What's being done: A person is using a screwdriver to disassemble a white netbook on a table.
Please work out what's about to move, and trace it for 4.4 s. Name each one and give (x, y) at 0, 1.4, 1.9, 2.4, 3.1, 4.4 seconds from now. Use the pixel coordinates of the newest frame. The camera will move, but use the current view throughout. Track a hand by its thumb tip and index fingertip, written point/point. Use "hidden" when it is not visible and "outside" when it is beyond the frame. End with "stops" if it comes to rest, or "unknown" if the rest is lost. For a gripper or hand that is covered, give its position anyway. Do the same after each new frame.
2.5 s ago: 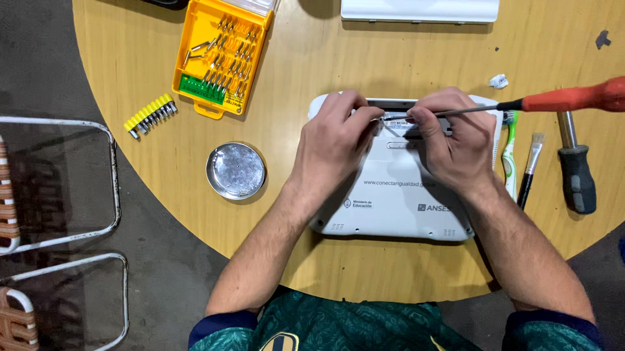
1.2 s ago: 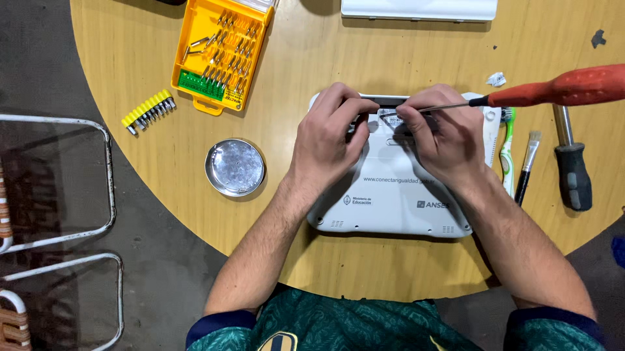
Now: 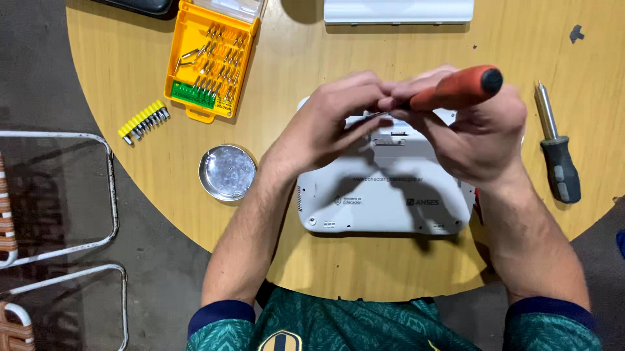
red-handled screwdriver: (430, 98) (431, 82) (443, 72) (511, 50) (494, 85) (277, 139)
left hand: (393, 114)/(393, 109) (383, 122)/(384, 113) (377, 110)/(380, 102) (360, 107)/(375, 93) (248, 151)/(238, 136) (169, 174)/(170, 168)
right hand: (393, 115)/(404, 96) (381, 107)/(396, 100) (385, 103)/(397, 99) (426, 76)/(418, 93) (427, 100)/(418, 111) (242, 162)/(246, 165)

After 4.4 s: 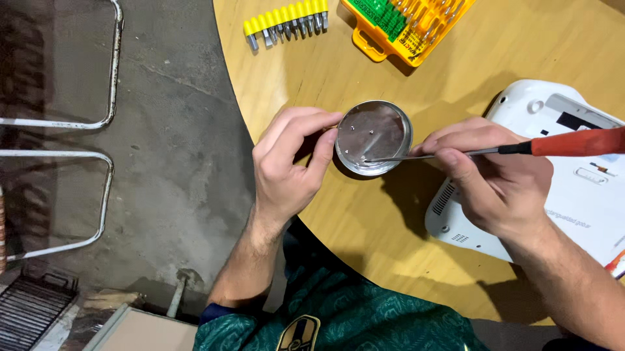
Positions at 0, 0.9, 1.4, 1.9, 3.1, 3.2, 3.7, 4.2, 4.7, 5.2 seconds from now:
red-handled screwdriver: (537, 147) (615, 137) outside outside outside outside outside outside outside outside
left hand: (330, 126)/(336, 118) (388, 169)/(381, 166) (392, 170)/(391, 148) (446, 226)/(449, 215) (550, 227)/(563, 214) (545, 223)/(558, 215) (542, 222)/(557, 217) outside outside outside
right hand: (443, 149)/(436, 151) (510, 145)/(490, 150) (529, 146)/(502, 153) (614, 210)/(572, 201) outside outside outside outside outside outside

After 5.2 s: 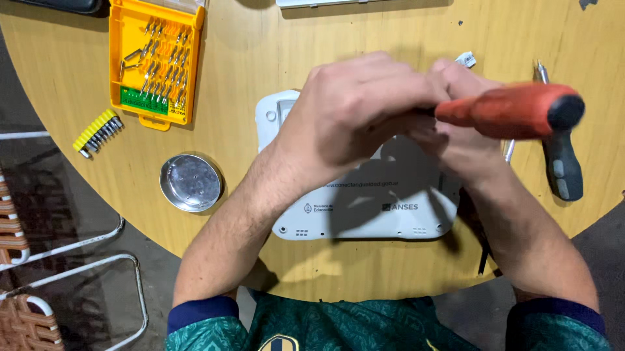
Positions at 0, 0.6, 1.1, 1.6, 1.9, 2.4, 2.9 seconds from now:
red-handled screwdriver: (459, 112) (467, 98) (457, 100) (466, 101) (469, 96) (461, 100) (450, 102)
left hand: (436, 107)/(436, 108) (442, 110)/(441, 99) (423, 115)/(455, 95) (420, 108)/(435, 100) (436, 126)/(445, 100) (411, 113)/(442, 100) (410, 110)/(430, 109)
right hand: (394, 114)/(431, 108) (403, 111)/(425, 112) (404, 112)/(422, 123) (396, 110)/(413, 106) (400, 102)/(425, 121) (404, 112)/(419, 122) (403, 116)/(407, 117)

